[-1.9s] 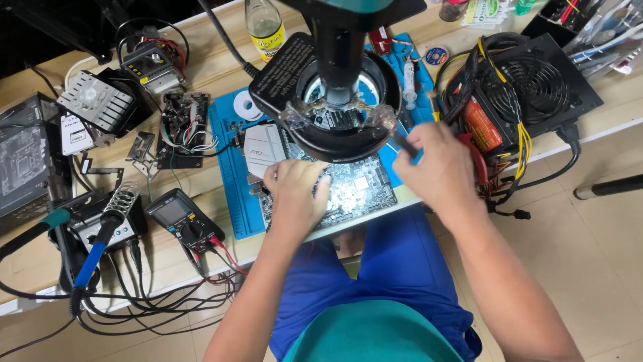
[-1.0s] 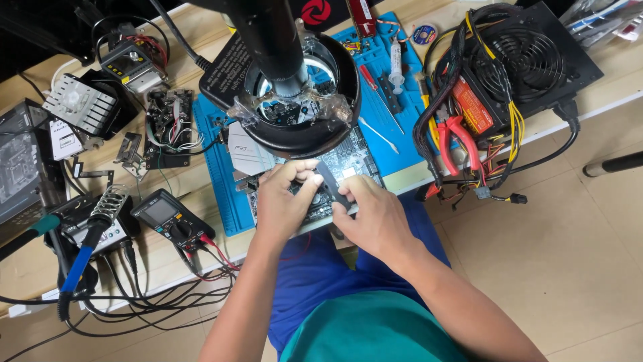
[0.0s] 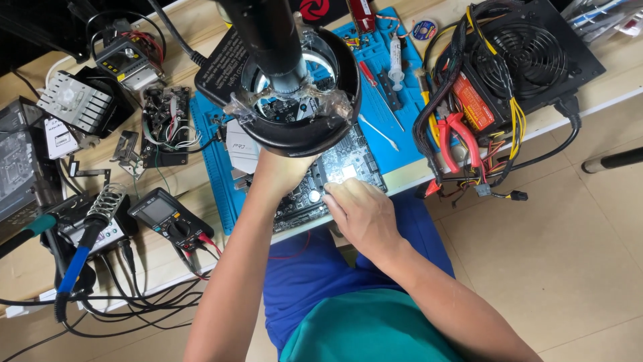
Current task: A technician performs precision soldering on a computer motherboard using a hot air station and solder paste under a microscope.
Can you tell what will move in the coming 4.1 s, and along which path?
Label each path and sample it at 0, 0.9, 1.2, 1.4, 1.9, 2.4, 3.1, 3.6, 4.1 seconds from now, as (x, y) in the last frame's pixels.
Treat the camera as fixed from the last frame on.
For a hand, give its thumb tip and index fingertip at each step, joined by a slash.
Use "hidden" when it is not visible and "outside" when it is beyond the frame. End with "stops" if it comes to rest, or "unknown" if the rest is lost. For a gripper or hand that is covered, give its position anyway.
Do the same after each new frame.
left hand: (312, 142)/(308, 152) (308, 143)/(308, 148) (298, 136)/(299, 140) (300, 134)/(303, 138) (298, 135)/(302, 135) (288, 146)/(296, 142) (263, 200)/(266, 193) (257, 203)/(261, 197) (261, 205)/(264, 199)
right hand: (325, 198)/(328, 189) (330, 192)/(333, 186) (326, 196)/(326, 191) (327, 198)/(327, 194) (326, 200)/(328, 190) (333, 202)/(332, 191) (403, 105)/(409, 103) (381, 95)/(389, 107) (386, 100)/(394, 117)

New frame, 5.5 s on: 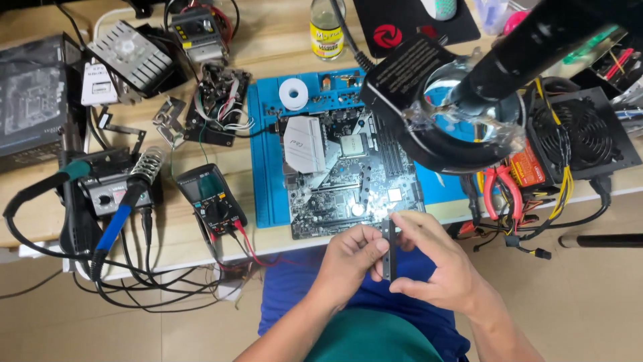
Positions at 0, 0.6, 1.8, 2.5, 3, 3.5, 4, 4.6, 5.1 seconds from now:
black cooler mounting bracket: (389, 249) (402, 185) (390, 172) (387, 164) (389, 167) (381, 211) (385, 255) (378, 240) (382, 257)
left hand: (387, 241)/(384, 249) (371, 241)/(370, 226) (323, 245)/(328, 238) (316, 244)/(321, 235) (315, 244)/(320, 236) (383, 243)/(383, 229) (373, 252)/(384, 233) (368, 223)/(367, 210) (376, 244)/(373, 208)
right hand: (393, 285)/(395, 215) (402, 206)/(401, 165) (390, 197)/(382, 159) (389, 191)/(385, 165) (392, 193)/(389, 169) (376, 250)/(393, 192) (396, 257)/(393, 254) (389, 257)/(386, 237) (386, 298)/(379, 236)

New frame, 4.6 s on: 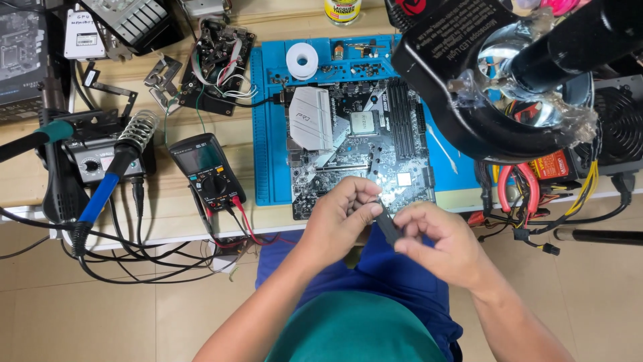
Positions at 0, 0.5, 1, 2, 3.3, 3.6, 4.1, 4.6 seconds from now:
black cooler mounting bracket: (387, 225) (392, 244) (400, 153) (399, 156) stops
left hand: (376, 207)/(376, 193) (384, 230)/(383, 191) (327, 223)/(326, 197) (319, 227)/(322, 213) (307, 168)/(295, 151) (308, 160)/(299, 147) (305, 166)/(302, 157) (304, 163)/(300, 159)
right hand: (397, 244)/(394, 222) (391, 286)/(388, 222) (402, 182)/(393, 130) (398, 181)/(389, 135) (419, 215)/(429, 183) (421, 211)/(418, 199) stops

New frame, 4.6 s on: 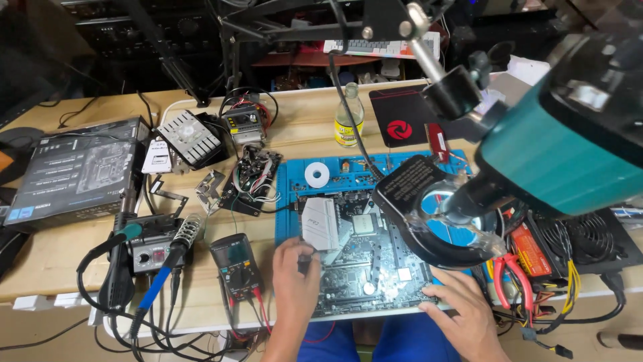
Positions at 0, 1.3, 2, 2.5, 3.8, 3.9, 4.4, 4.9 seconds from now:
left hand: (316, 257)/(313, 254) (319, 265)/(315, 255) (322, 265)/(319, 262) (319, 268)/(312, 257) (391, 332)/(399, 291) stops
right hand: (424, 304)/(423, 292) (435, 310)/(433, 290) (434, 223)/(456, 204) (460, 266)/(461, 263) (404, 328)/(402, 300) (404, 327)/(404, 300) (414, 323)/(407, 298) (413, 318)/(404, 295)

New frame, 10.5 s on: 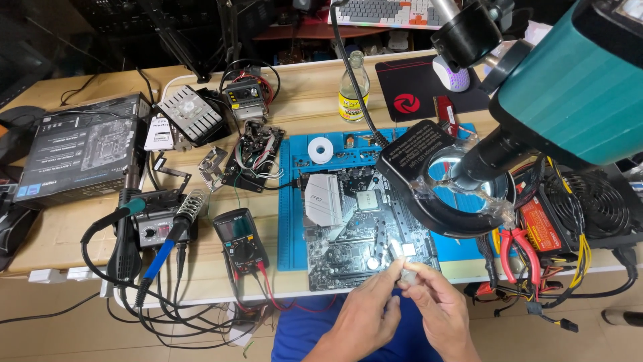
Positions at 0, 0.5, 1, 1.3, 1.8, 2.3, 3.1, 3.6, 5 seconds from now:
left hand: (394, 300)/(399, 259) (394, 299)/(399, 260) (393, 300)/(398, 258) (394, 299)/(398, 260) (394, 299)/(399, 260) (394, 300)/(399, 260) (394, 300)/(399, 260) (394, 299)/(399, 260) (375, 349)/(395, 339)
right hand: (413, 287)/(407, 264) (413, 289)/(407, 265) (412, 288)/(407, 264) (412, 289)/(406, 266) (412, 290)/(408, 267) (412, 291)/(407, 267) (412, 292)/(408, 268) (413, 292)/(409, 267) (483, 250)/(483, 231)

